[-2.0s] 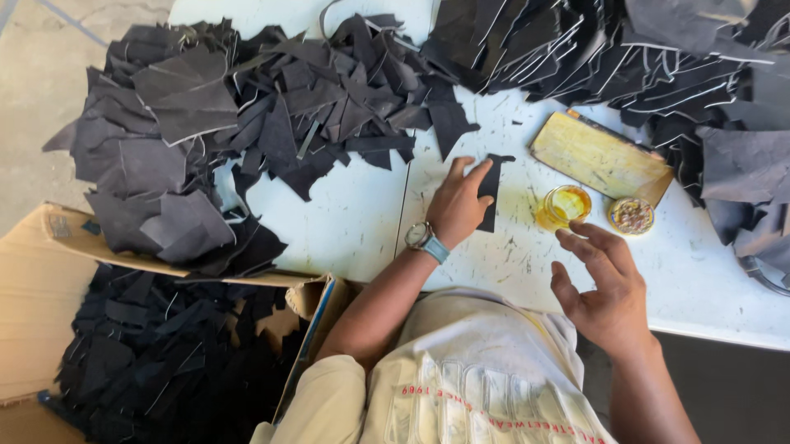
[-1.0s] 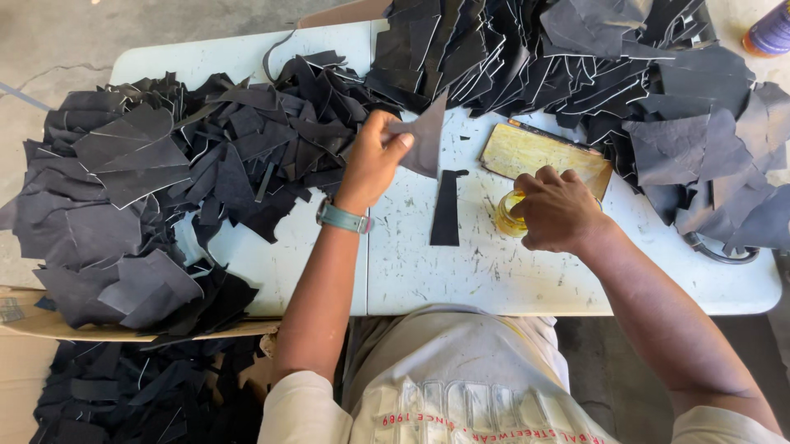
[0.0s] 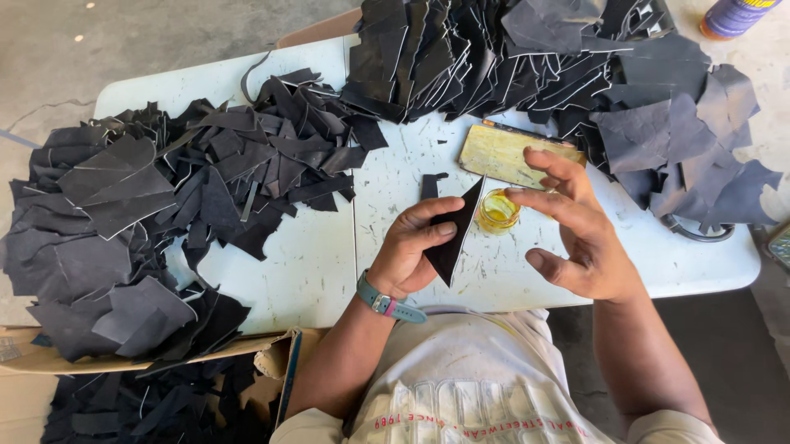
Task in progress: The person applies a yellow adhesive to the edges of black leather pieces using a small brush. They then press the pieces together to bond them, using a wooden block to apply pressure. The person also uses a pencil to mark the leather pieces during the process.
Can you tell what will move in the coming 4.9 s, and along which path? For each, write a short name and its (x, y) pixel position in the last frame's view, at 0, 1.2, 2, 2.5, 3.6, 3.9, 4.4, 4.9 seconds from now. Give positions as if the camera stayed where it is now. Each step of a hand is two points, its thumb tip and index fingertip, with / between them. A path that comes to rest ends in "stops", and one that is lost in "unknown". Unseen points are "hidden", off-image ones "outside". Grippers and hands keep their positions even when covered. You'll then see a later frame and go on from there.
triangular black leather piece: (453, 232) (435, 226) (456, 233) (452, 229) (446, 211) (451, 216) (450, 222) (442, 212)
left hand: (450, 229)/(459, 201) (432, 227)/(439, 200) (450, 237)/(460, 206) (448, 233)/(458, 201) (442, 232)/(448, 183) (440, 238)/(449, 190) (437, 246)/(453, 193) (438, 236)/(445, 179)
right hand: (533, 265)/(513, 205) (517, 235)/(501, 207) (530, 269)/(501, 205) (511, 275)/(480, 226) (484, 290)/(455, 273) (487, 248)/(469, 214) (503, 210)/(493, 161) (476, 271)/(454, 254)

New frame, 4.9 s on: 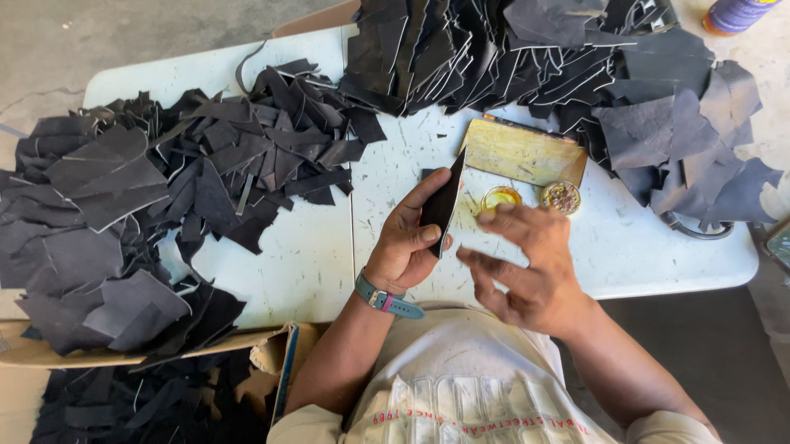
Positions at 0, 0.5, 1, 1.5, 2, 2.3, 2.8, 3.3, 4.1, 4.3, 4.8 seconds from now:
narrow black leather strip: (427, 174) (427, 174) (427, 174) (427, 174) (427, 174) (427, 174) (420, 198) (425, 200) (429, 213) (428, 198) (428, 198)
triangular black leather piece: (442, 205) (442, 201) (444, 203) (447, 218) (373, 187) (393, 190) (371, 182) (369, 191) (356, 185) (365, 185) (415, 186)
left hand: (437, 230)/(445, 171) (438, 229)/(446, 173) (440, 225)/(447, 175) (442, 240)/(452, 188) (372, 191)/(353, 152) (383, 205)/(383, 202) (367, 185)/(355, 171) (363, 190)/(355, 177) (352, 187)/(343, 178) (361, 190)/(353, 184) (413, 196)/(415, 196)
right hand: (476, 265)/(455, 248) (476, 257)/(453, 246) (478, 267)/(456, 251) (491, 226)/(473, 201) (451, 280)/(441, 230) (452, 275)/(443, 226) (436, 250)/(425, 198) (426, 243)/(412, 208) (430, 169)/(408, 135) (425, 154)/(414, 113) (509, 207)/(523, 159)

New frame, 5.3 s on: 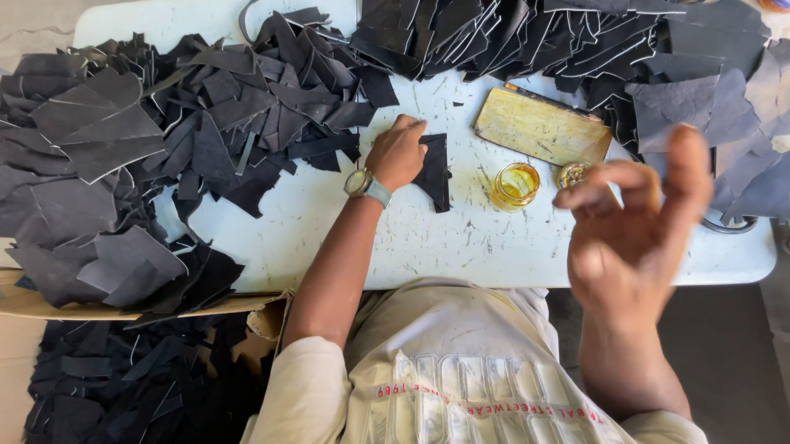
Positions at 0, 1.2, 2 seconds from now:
narrow black leather strip: (438, 173) (454, 225) (454, 225)
triangular black leather piece: (426, 175) (437, 224) (437, 224)
left hand: (424, 148)/(428, 131) (380, 72)/(380, 67) (397, 148)/(387, 126)
right hand: (587, 257)/(675, 151) (522, 203)/(523, 179) (544, 211)/(525, 174)

